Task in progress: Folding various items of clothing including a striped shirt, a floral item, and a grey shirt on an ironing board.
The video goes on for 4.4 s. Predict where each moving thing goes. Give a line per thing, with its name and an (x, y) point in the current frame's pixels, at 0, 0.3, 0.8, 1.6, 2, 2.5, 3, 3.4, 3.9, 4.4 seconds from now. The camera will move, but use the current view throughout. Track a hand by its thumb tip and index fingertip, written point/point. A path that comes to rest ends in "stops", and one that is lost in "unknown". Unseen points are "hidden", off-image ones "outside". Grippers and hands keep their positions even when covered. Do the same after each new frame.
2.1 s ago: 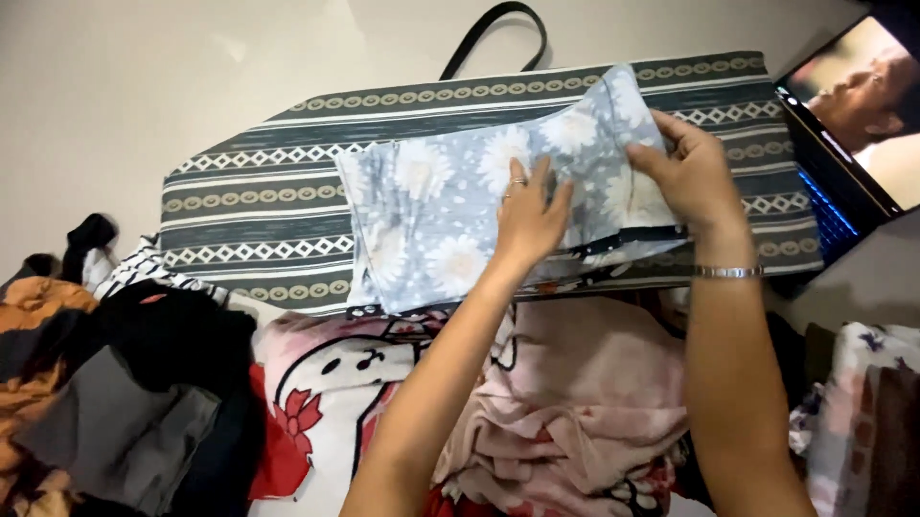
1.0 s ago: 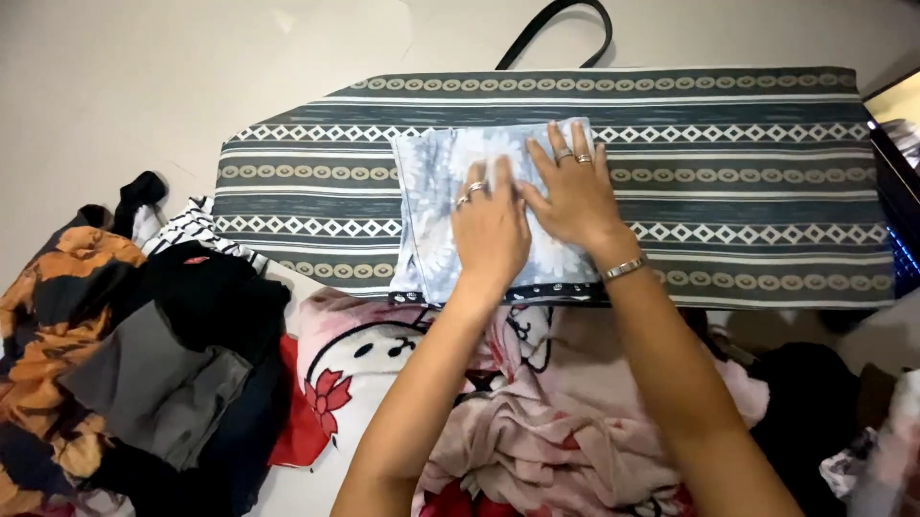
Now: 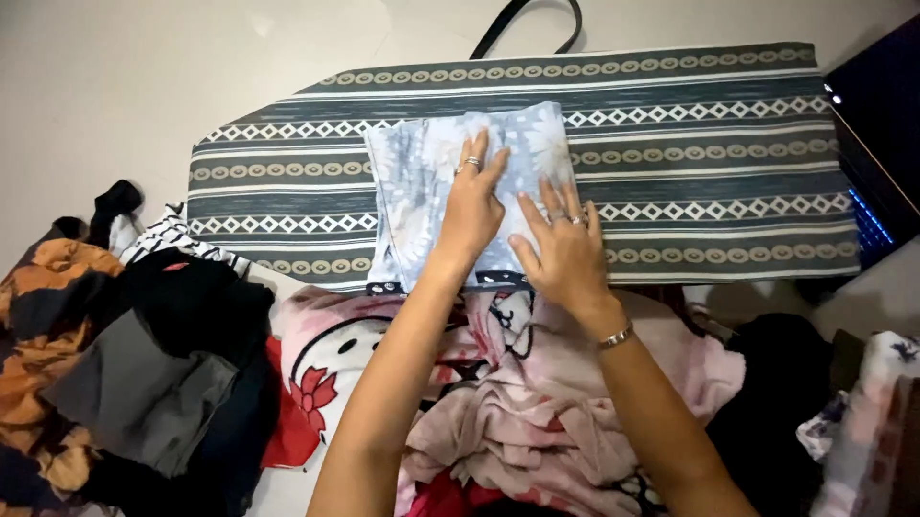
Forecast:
light blue floral garment: (474, 198) (476, 198) (475, 198) (474, 201) (476, 195) (545, 181) (492, 206) (480, 202) (479, 195) (523, 243)
left hand: (486, 193)/(507, 148) (486, 171)/(491, 142) (485, 162)/(480, 135) (527, 220)/(484, 167) (533, 213)/(488, 162) (539, 197)/(538, 174) (455, 185)/(458, 187) (444, 168)/(410, 139) (477, 219)/(445, 183) (505, 257)/(485, 214)
right hand: (512, 239)/(521, 193) (523, 227)/(528, 204) (500, 218)/(505, 174) (493, 150)/(527, 103) (540, 192)/(596, 147) (597, 166)/(614, 120) (468, 249)/(461, 205) (461, 192)/(469, 139) (482, 198)/(490, 149) (555, 237)/(550, 225)

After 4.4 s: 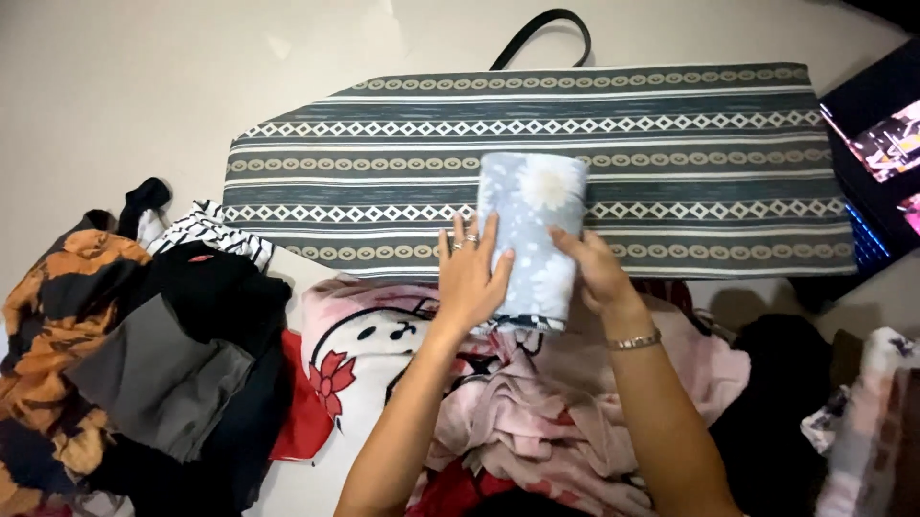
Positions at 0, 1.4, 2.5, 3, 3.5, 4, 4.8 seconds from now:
light blue floral garment: (528, 240) outside outside outside outside outside hidden
left hand: (510, 252)/(492, 210) outside outside outside outside outside (504, 391)/(493, 356)
right hand: (558, 234)/(552, 224) outside outside outside outside outside (496, 392)/(492, 345)

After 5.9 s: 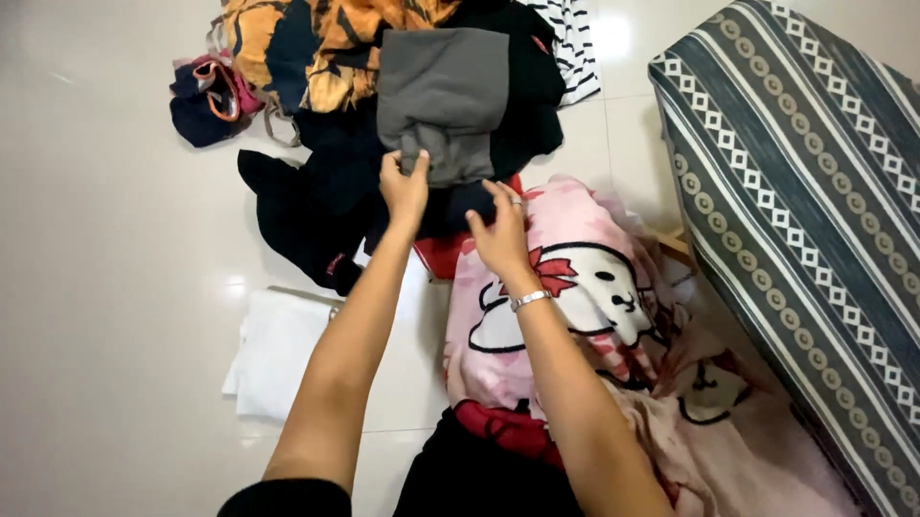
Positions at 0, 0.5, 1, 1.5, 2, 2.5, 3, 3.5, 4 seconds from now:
grey t-shirt with logo: (443, 103) (478, 224) (692, 267) outside outside outside outside outside outside
left hand: (426, 153)/(407, 152) (412, 197)/(455, 185) (623, 193)/(649, 187) (845, 169)/(849, 168) (888, 265)/(901, 235) outside/(896, 136) (887, 295)/outside (815, 284)/(875, 208) (859, 275)/outside
right hand: (467, 217)/(486, 178) (512, 180)/(529, 173) (765, 242)/(773, 246) outside outside outside outside outside outside

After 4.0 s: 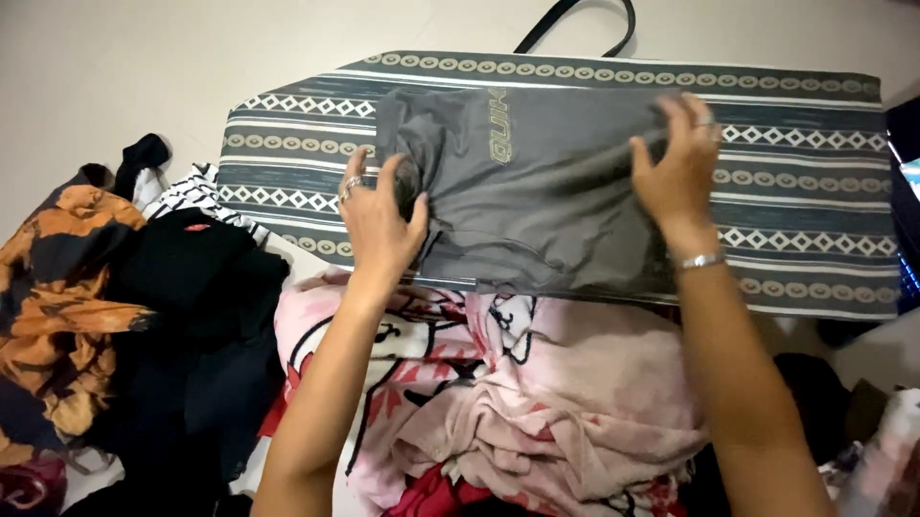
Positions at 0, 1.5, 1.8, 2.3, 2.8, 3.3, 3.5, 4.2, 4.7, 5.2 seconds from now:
grey t-shirt with logo: (532, 190) (529, 182) (529, 182) (516, 190) (519, 191) (518, 199) (488, 198) (562, 186) (522, 206) (530, 190)
left hand: (420, 197)/(396, 155) (453, 289)/(448, 218) (441, 285)/(439, 234) (409, 288)/(431, 263) (491, 309)/(479, 248) (534, 298)/(508, 229) (525, 195)/(539, 166) (487, 128)/(534, 107) (413, 197)/(432, 197) (400, 115)/(398, 120)
right hand: (632, 144)/(661, 104) (651, 281)/(627, 261) (641, 278)/(636, 257) (641, 277)/(629, 268) (611, 253)/(626, 235) (619, 202)/(622, 191) (565, 212)/(556, 184) (621, 184)/(609, 163) (609, 189)/(646, 118) (628, 149)/(649, 123)

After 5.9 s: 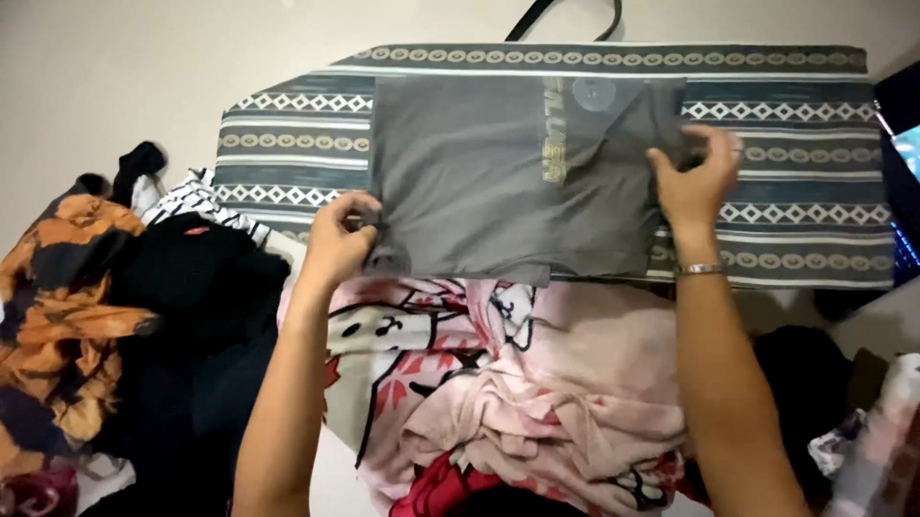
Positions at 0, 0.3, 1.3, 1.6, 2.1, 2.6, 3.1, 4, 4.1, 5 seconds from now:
grey t-shirt with logo: (520, 178) (524, 173) (531, 176) (517, 186) (506, 190) (512, 186) (519, 182) (514, 174) (515, 164) (513, 156)
left hand: (372, 230)/(378, 206) (404, 235)/(381, 217) (417, 200)/(385, 165) (572, 156)/(579, 136) (605, 138)/(598, 97) (603, 136)/(598, 97) (489, 184)/(484, 152) (502, 147)/(482, 99) (503, 133)/(480, 85) (421, 191)/(391, 149)
right hand: (651, 153)/(691, 127) (644, 212)/(665, 199) (674, 154)/(687, 139) (667, 92)/(678, 106) (668, 103)/(700, 107) (680, 93)/(706, 92) (668, 122)/(706, 98) (517, 168)/(539, 111) (519, 151)/(539, 94) (558, 189)/(564, 158)

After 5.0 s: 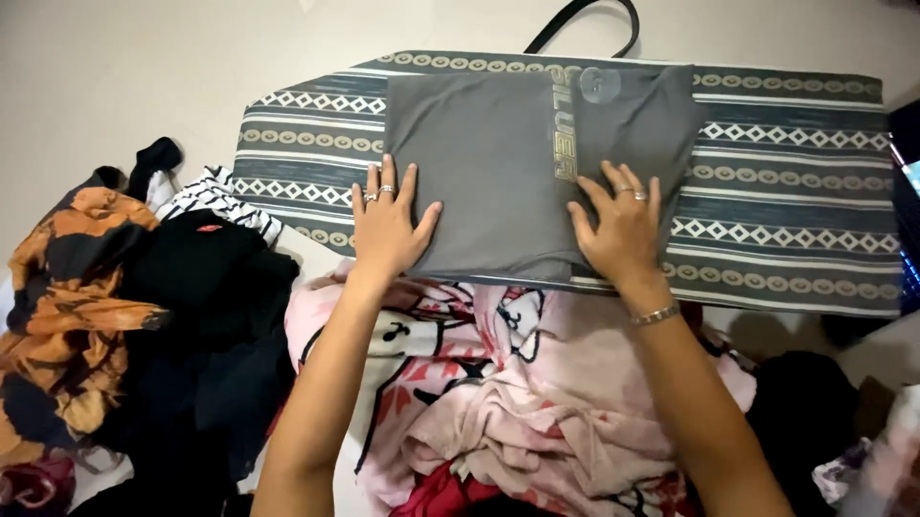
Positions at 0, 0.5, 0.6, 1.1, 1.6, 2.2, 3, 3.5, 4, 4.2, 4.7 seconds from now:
grey t-shirt with logo: (532, 175) (533, 175) (532, 175) (547, 173) (517, 136) (597, 196) (606, 202) (642, 198) (581, 201) (578, 198) (572, 193)
left hand: (437, 206)/(409, 164) (425, 169)/(386, 155) (428, 165)/(414, 169) (447, 148)/(464, 143) (487, 75)/(520, 31) (652, 220)/(665, 140) (699, 263)/(714, 171) (732, 280)/(725, 257) (545, 246)/(548, 233) (511, 236)/(498, 206) (541, 178)/(483, 148)
right hand: (575, 209)/(582, 179) (587, 210)/(593, 191) (588, 209)/(593, 192) (584, 214)/(589, 194) (525, 198)/(509, 172) (697, 156)/(669, 146) (715, 99)/(690, 124) (844, 46)/(804, 79) (566, 30)/(595, 51) (525, 36)/(534, 58) (614, 176)/(664, 143)

